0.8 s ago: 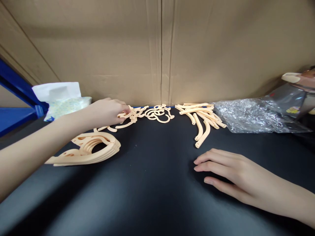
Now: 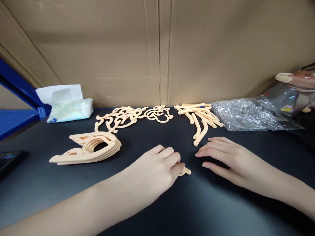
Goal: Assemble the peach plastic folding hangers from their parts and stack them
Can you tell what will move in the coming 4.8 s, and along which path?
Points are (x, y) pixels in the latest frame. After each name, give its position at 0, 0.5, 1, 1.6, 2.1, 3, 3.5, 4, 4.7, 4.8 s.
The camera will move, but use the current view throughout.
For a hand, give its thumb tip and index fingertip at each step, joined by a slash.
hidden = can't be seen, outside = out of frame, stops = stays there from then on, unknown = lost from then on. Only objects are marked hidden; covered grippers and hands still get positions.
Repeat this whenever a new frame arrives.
peach notched hanger end piece: (183, 171) (172, 169) stops
peach notched hanger end piece: hidden (114, 127) (111, 124) (167, 160) stops
peach hanger hook: (164, 121) (164, 121) (164, 121) (164, 121) (164, 121) (164, 144) (161, 151) stops
peach hanger hook: hidden hidden hidden hidden (156, 116) (156, 116) (154, 123) (163, 127) (160, 124) (160, 123)
peach curved hanger arm: (198, 125) (198, 125) (198, 125) (198, 125) (198, 125) (197, 124) (196, 140) (188, 154) stops
peach curved hanger arm: (205, 130) (205, 130) (205, 130) (205, 130) (205, 130) (205, 126) (202, 160) (202, 177) stops
right hand: (206, 165)/(196, 160) (206, 167)/(197, 164) (207, 168)/(196, 163) (207, 168)/(197, 164) (208, 169)/(196, 165) (203, 154)/(194, 142) (208, 166)/(194, 161) (205, 183)/(198, 185) (206, 182)/(198, 183) (206, 182)/(197, 181)

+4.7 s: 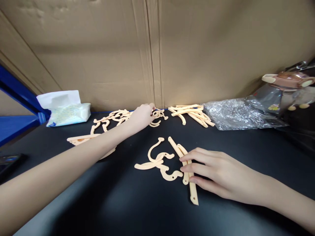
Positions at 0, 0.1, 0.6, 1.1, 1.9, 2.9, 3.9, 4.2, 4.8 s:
peach hanger hook: (151, 149) (151, 149) (151, 149) (151, 149) (151, 149) (164, 161) (175, 125) (172, 135) (163, 152)
peach hanger hook: (154, 125) (154, 125) (149, 130) (152, 124) (145, 125) stops
peach curved hanger arm: (179, 153) (179, 153) (181, 152) (177, 152) (162, 146) (151, 168) (154, 165) (154, 162) (156, 176)
peach curved hanger arm: (191, 174) (191, 174) (192, 171) (196, 165) (170, 143) (166, 146) stops
left hand: (157, 115)/(154, 111) (159, 113)/(156, 109) (160, 108)/(166, 108) (154, 125)/(159, 117) (153, 170)/(157, 158) (152, 166)/(161, 165) (139, 149)/(145, 151) (138, 146)/(142, 150) (161, 182)/(156, 179)
right hand: (191, 178)/(185, 179) (191, 178)/(185, 178) (193, 175)/(184, 174) (192, 174)/(189, 171) (183, 156)/(171, 158) (161, 173)/(163, 176) (176, 145)/(172, 142) (172, 161)/(169, 153) (165, 176)/(163, 171)

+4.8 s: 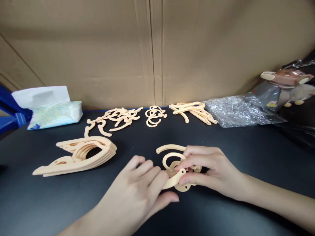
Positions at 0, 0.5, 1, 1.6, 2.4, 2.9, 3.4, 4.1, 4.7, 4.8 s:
peach hanger hook: (176, 155) (186, 152) (183, 142) (170, 156) (183, 155) (186, 145) (185, 148) (183, 154) (174, 135) (167, 130)
peach curved hanger arm: (170, 182) (148, 173) (141, 177) (147, 179) (145, 177) (143, 173) (144, 172) (135, 168) (140, 170) (143, 171)
left hand: (176, 188)/(167, 184) (168, 182)/(164, 183) (158, 181)/(160, 187) (172, 183)/(168, 182) (163, 183)/(161, 189) (167, 178)/(155, 183) (167, 180)/(157, 182) (175, 190)/(161, 193) (161, 169)/(166, 165) (160, 163)/(160, 157)
right hand: (179, 181)/(176, 175) (189, 151)/(176, 161) (182, 163)/(175, 161) (174, 175)/(179, 176) (179, 175)/(178, 174) (177, 168)/(176, 172) (179, 166)/(193, 181) (178, 178)/(192, 188) (183, 154)/(180, 137) (185, 152)/(180, 133)

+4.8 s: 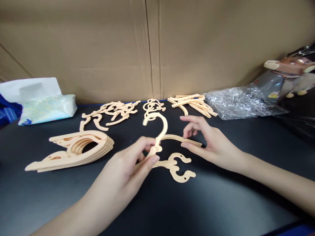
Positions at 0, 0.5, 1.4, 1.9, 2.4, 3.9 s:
peach hanger hook: (164, 122) (142, 115) (144, 126) (150, 130) (156, 136) (155, 135)
peach curved hanger arm: (140, 165) (128, 164) (125, 173) (125, 178) (127, 190) (127, 194)
peach curved hanger arm: (179, 138) (177, 139) (177, 149) (176, 151) (180, 148) (179, 152)
left hand: (158, 156)/(158, 150) (146, 136)/(148, 135) (153, 142)/(150, 152) (155, 150)/(150, 161) (161, 158)/(161, 163) (160, 156)/(161, 161)
right hand: (183, 144)/(178, 125) (184, 140)/(183, 145) (180, 149)/(178, 150) (180, 152)/(176, 150) (183, 150)/(179, 146) (183, 154)/(178, 151)

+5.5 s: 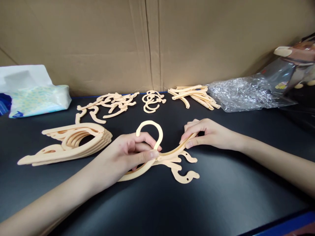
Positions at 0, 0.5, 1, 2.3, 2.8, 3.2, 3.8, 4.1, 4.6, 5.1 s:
peach hanger hook: (159, 128) (150, 120) (162, 90) (177, 91) (179, 104) (184, 112) (184, 112) (184, 111) stops
peach curved hanger arm: (133, 174) (130, 168) (140, 134) (152, 131) (157, 135) (161, 138) (161, 138) (162, 138) (166, 137) (165, 138)
peach curved hanger arm: (179, 149) (176, 141) (183, 120) (194, 123) (196, 128) (193, 130) (191, 129) (191, 128) (206, 131) (194, 128)
left hand: (164, 154)/(156, 157) (159, 142)/(152, 146) (152, 138)/(152, 127) (147, 139)/(146, 134) (147, 141)/(150, 137) (149, 143)/(154, 137) (149, 144)/(155, 137) (149, 144)/(155, 136) (158, 149)/(163, 137) (155, 159)/(164, 154)
right hand: (183, 148)/(179, 147) (179, 142)/(177, 141) (186, 121)/(184, 124) (195, 124)/(195, 126) (197, 129)/(201, 131) (185, 139)/(180, 129) (187, 141)/(180, 135) (185, 141)/(178, 135) (186, 135)/(174, 131) (185, 156)/(183, 152)

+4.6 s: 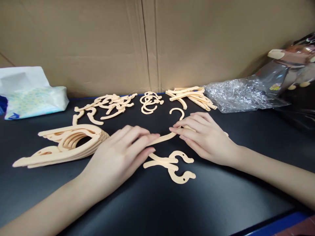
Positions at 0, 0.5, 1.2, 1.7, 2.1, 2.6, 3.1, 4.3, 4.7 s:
peach notched hanger end piece: (171, 159) (170, 154) (174, 165) (135, 143) (137, 144) (138, 145) (141, 152) (150, 164) (150, 164)
peach hanger hook: (182, 112) (181, 111) (181, 111) (180, 111) (183, 111) (182, 111) (182, 105) (180, 122) (183, 119)
peach curved hanger arm: (162, 138) (161, 139) (161, 139) (160, 139) (161, 141) (160, 143) (161, 144) (170, 161) (169, 161)
peach curved hanger arm: (202, 132) (190, 129) (190, 129) (202, 131) (207, 133) (206, 133) (209, 124) (200, 122) (209, 122)
left hand: (154, 150)/(160, 138) (151, 160)/(161, 155) (166, 172)/(168, 168) (133, 145)/(131, 151) (148, 152)/(134, 150) (146, 148)/(132, 153) (147, 153)/(136, 159) (163, 172)/(146, 167) (162, 170)/(144, 168)
right hand: (183, 136)/(171, 132) (181, 157)/(179, 152) (168, 175)/(178, 175) (178, 138)/(170, 132) (178, 136)/(175, 138) (178, 137)/(175, 141) (178, 137)/(176, 142) (174, 161)/(176, 164) (174, 162)/(176, 164)

